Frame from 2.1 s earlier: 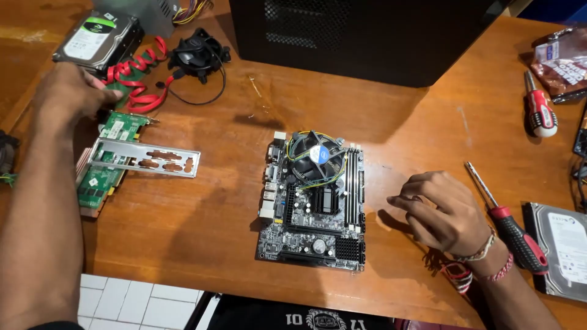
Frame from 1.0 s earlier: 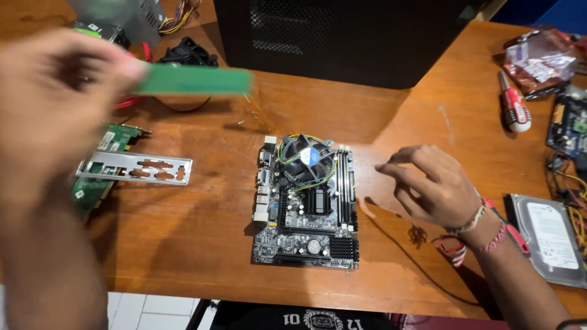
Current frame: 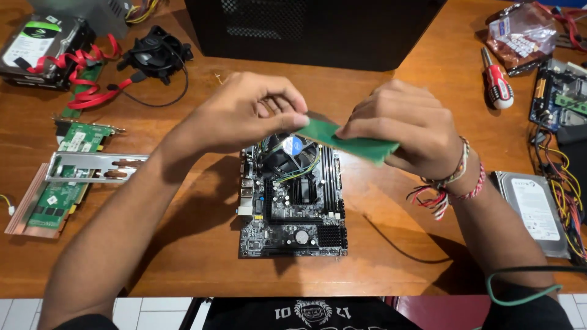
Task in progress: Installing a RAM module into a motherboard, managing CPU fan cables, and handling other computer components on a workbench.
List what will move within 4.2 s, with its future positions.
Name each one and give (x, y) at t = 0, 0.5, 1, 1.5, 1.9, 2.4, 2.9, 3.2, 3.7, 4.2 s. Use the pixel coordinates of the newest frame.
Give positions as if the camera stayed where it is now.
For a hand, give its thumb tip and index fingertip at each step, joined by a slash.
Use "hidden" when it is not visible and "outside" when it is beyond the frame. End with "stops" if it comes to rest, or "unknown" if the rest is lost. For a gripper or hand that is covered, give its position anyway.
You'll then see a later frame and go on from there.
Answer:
green RAM stick with long white label: (347, 140) (349, 132) (342, 131) (344, 127) (347, 126) (322, 122) (320, 125) (317, 134) (307, 153) (328, 134)
left hand: (308, 123)/(304, 114) (324, 162)/(329, 149) (329, 170)/(324, 158) (329, 164)/(333, 150) (320, 130)/(322, 122) (323, 112)/(309, 53) (317, 118)/(296, 80) (306, 129)/(284, 105) (281, 171)/(285, 143) (310, 135)/(322, 121)
right hand: (369, 149)/(342, 134) (341, 147)/(341, 140) (341, 138)/(348, 144) (342, 133)/(346, 142) (336, 145)/(330, 146) (320, 152)/(314, 159) (317, 155)/(312, 162) (315, 162)/(308, 160) (327, 142)/(327, 143) (358, 138)/(355, 130)

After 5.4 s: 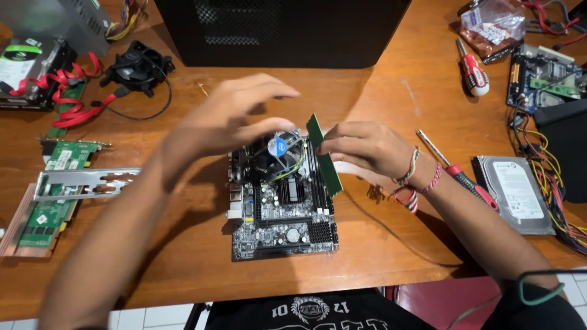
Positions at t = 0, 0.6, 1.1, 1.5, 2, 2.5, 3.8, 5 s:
green RAM stick with long white label: (324, 154) (323, 165) (322, 164) (320, 166) (318, 167) stops
left hand: (290, 126)/(294, 98) (251, 142)/(251, 118) (248, 143)/(257, 124) stops
right hand: (328, 157)/(315, 150) (329, 166)/(317, 159) (326, 167)/(316, 159) (325, 169)/(318, 161) (324, 174)/(321, 166) (320, 177)/(318, 166) (325, 211)/(305, 132) (318, 190)/(307, 130)

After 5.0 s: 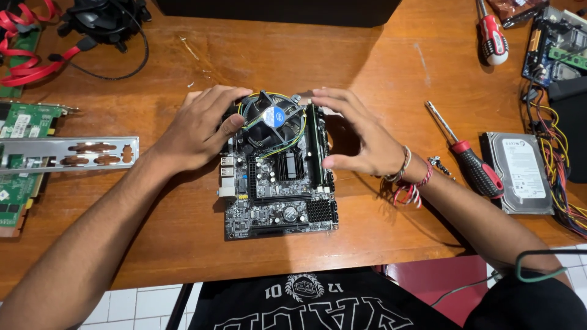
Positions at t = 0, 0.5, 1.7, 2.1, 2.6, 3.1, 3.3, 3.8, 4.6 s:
left hand: (243, 115)/(251, 92) (242, 116)/(250, 93) (241, 116)/(249, 92) (242, 114)/(249, 91) (242, 115)/(250, 91) (260, 156)/(258, 95) (259, 153)/(256, 100) (263, 154)/(257, 103) (259, 155)/(257, 92)
right hand: (320, 168)/(310, 100) (312, 180)/(307, 106) (308, 188)/(307, 125) (310, 186)/(309, 125) (307, 187)/(312, 128) (308, 170)/(307, 112) (303, 155)/(306, 117) (296, 146)/(291, 99) (299, 152)/(291, 100)

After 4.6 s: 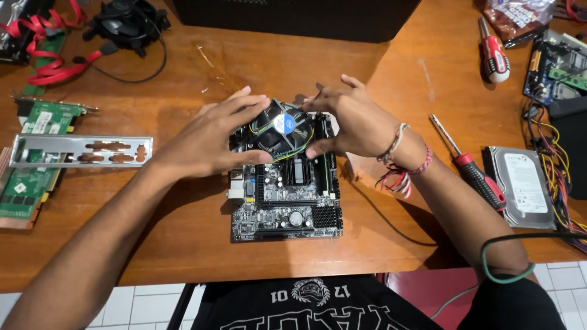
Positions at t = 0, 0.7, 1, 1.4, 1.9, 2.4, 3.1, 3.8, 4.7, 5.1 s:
green RAM stick with white corner sticker: (44, 62) (44, 62) (44, 62) (44, 62) (47, 56) outside (174, 47) (328, 115) (323, 122) (324, 118)
coiled red SATA cable: (45, 54) (45, 54) (45, 54) (45, 54) (45, 54) (44, 49) (51, 54) (64, 64) stops
left hand: (270, 161)/(270, 101) (251, 125)/(255, 77) (95, 43)/(95, 32) (54, 94)/(28, 89) (37, 86)/(47, 75) (17, 25)/(5, 39) (162, 79)/(164, 34) (306, 128)/(327, 108) (306, 119)/(295, 132) (318, 111)/(291, 127)
right hand: (308, 160)/(301, 110) (341, 115)/(326, 77) (376, 131)/(367, 101) (377, 150)/(368, 124) (379, 150)/(369, 126) (381, 152)/(372, 126) (356, 144)/(360, 100) (371, 144)/(365, 139) (358, 161)/(353, 160) (343, 171)/(352, 171)

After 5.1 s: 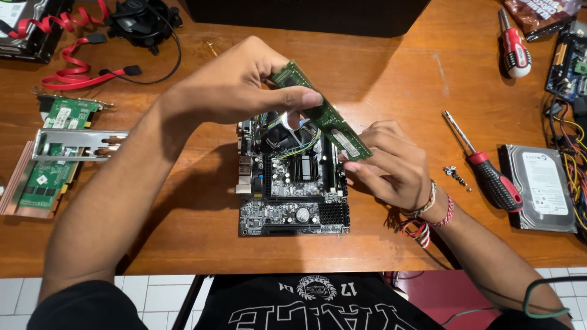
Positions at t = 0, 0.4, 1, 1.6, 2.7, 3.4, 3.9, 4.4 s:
green RAM stick with white corner sticker: (321, 111) (324, 108) (321, 114) (342, 139) (357, 129) (354, 159) (354, 128) (365, 121)
left hand: (318, 104)/(292, 121) (330, 96)/(309, 119) (321, 112)/(301, 127) (327, 166)/(303, 167) (343, 155)/(340, 151) (333, 168)/(356, 109) (347, 136)/(366, 83) (358, 126)/(363, 112)
right hand: (345, 166)/(356, 166) (342, 167)/(352, 168) (345, 167)/(351, 165) (382, 131)/(368, 132) (356, 144)/(359, 135) (361, 162)/(359, 149) (364, 147)/(364, 139) (359, 143)/(368, 130)

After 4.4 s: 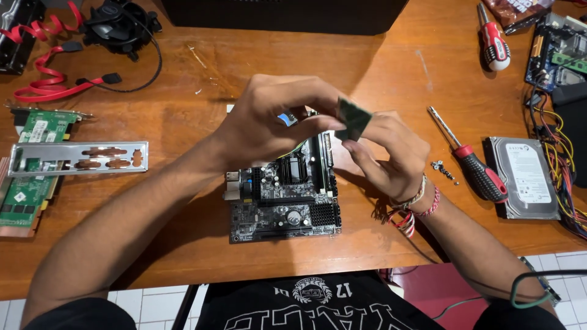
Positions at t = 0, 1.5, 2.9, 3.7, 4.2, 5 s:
green RAM stick with white corner sticker: (351, 120) (354, 126) (320, 132) (311, 134) (329, 135) (345, 138)
left hand: (344, 127)/(348, 112) (343, 130)/(360, 99) (318, 126)/(329, 134) (319, 128)/(319, 130) (339, 132)/(324, 136) (316, 89)/(311, 89)
right hand: (347, 142)/(355, 129) (326, 169)/(344, 151) (325, 150)/(330, 148) (334, 141)/(354, 110) (303, 188)/(352, 81) (365, 168)/(335, 96)

